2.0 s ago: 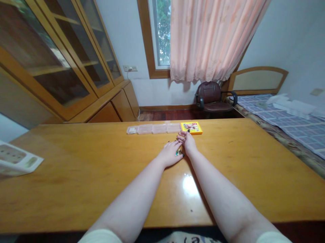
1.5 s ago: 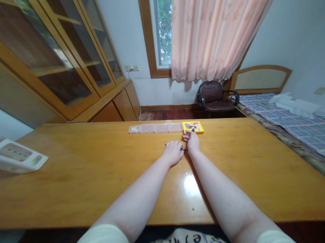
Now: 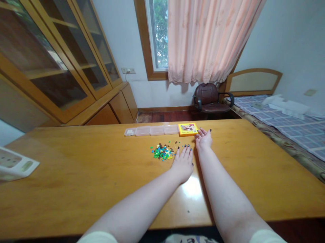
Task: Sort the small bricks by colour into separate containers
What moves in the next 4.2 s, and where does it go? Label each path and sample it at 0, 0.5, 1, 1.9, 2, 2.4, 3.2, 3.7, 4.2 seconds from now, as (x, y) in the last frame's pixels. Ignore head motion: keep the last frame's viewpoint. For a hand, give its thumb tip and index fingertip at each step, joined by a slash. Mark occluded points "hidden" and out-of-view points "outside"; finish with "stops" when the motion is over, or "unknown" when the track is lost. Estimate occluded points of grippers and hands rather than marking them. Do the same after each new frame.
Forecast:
pile of small multicoloured bricks: (162, 152) (159, 152) (164, 152) (175, 165) (174, 162) (171, 162) stops
left hand: (193, 163)/(193, 151) (177, 147)/(178, 140) (159, 150)/(150, 143) (181, 160)/(184, 152) (178, 153)/(181, 146) (167, 143)/(169, 144) (169, 153)/(174, 153) (170, 155)/(176, 154) (166, 149)/(170, 149)

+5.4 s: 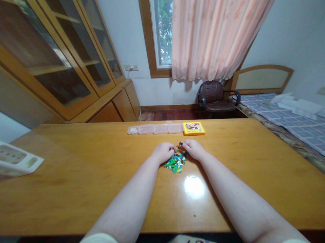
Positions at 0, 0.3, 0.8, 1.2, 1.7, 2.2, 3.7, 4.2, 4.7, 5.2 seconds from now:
right hand: (181, 144)/(180, 149) (182, 144)/(180, 150) (178, 150)/(179, 156) (179, 147)/(181, 155) (179, 149)/(178, 154) (179, 146)/(178, 151) (182, 144)/(183, 152) stops

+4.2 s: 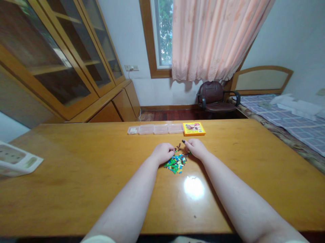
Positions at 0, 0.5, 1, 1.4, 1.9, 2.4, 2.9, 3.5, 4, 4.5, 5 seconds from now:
left hand: (173, 153)/(175, 155) (173, 153)/(174, 155) (175, 156)/(182, 156) (174, 153)/(178, 155) (174, 153)/(178, 156) (175, 155)/(179, 157) (175, 155)/(179, 156) (176, 156)/(181, 159) (175, 156)/(179, 159) stops
right hand: (183, 141)/(187, 152) (183, 144)/(186, 152) (183, 144)/(184, 152) (180, 149)/(183, 156) (181, 146)/(185, 156) (182, 145)/(184, 153) (179, 149)/(184, 156) (180, 147)/(183, 156) (183, 143)/(184, 152) (185, 147)/(190, 154) (183, 145)/(187, 153)

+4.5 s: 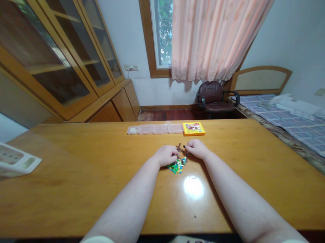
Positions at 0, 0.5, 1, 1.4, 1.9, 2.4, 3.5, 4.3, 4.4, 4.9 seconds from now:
left hand: (175, 158)/(181, 160) (175, 158)/(178, 160) (175, 158)/(179, 160) (175, 158)/(179, 160) (174, 151)/(178, 152) (173, 150)/(176, 150) (171, 148)/(176, 146) (173, 151)/(180, 147) (175, 154)/(181, 155) (178, 159)/(185, 159)
right hand: (185, 147)/(190, 154) (183, 145)/(187, 153) (184, 142)/(187, 151) (184, 142)/(185, 149) (183, 145)/(182, 151) (181, 145)/(182, 151) (183, 143)/(184, 148) (184, 147)/(187, 154) (184, 149)/(187, 157) (186, 148)/(188, 154)

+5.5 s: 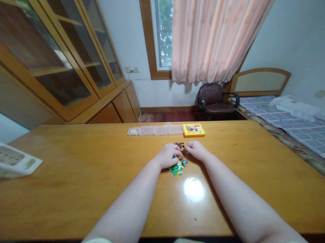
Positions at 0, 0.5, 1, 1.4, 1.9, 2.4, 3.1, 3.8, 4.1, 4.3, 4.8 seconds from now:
left hand: (178, 158)/(183, 160) (178, 160)/(184, 161) (178, 160)/(184, 161) (176, 159)/(182, 161) (176, 159)/(181, 161) (176, 157)/(182, 156) (174, 153)/(181, 148) (175, 153)/(179, 155) (174, 151)/(178, 153) stops
right hand: (185, 147)/(188, 154) (187, 156)/(189, 153) (185, 153)/(188, 150) (186, 152)/(185, 147) (188, 161)/(187, 154) (185, 154)/(187, 151) (184, 147)/(186, 153) (183, 151)/(187, 155) unknown

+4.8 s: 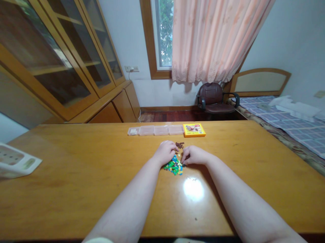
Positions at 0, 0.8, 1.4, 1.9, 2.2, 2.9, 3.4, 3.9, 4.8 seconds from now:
left hand: (174, 151)/(179, 152) (173, 151)/(178, 152) (173, 150)/(178, 152) (173, 150)/(178, 151) (172, 150)/(177, 150) (169, 148)/(173, 142) (162, 148)/(162, 138) (164, 153)/(164, 144) (172, 157)/(174, 158)
right hand: (184, 164)/(181, 164) (183, 151)/(183, 152) (185, 150)/(183, 149) (185, 149)/(183, 149) (185, 149)/(184, 150) (184, 148)/(182, 144) (189, 152)/(191, 139) (189, 156)/(190, 144) (189, 164)/(186, 163)

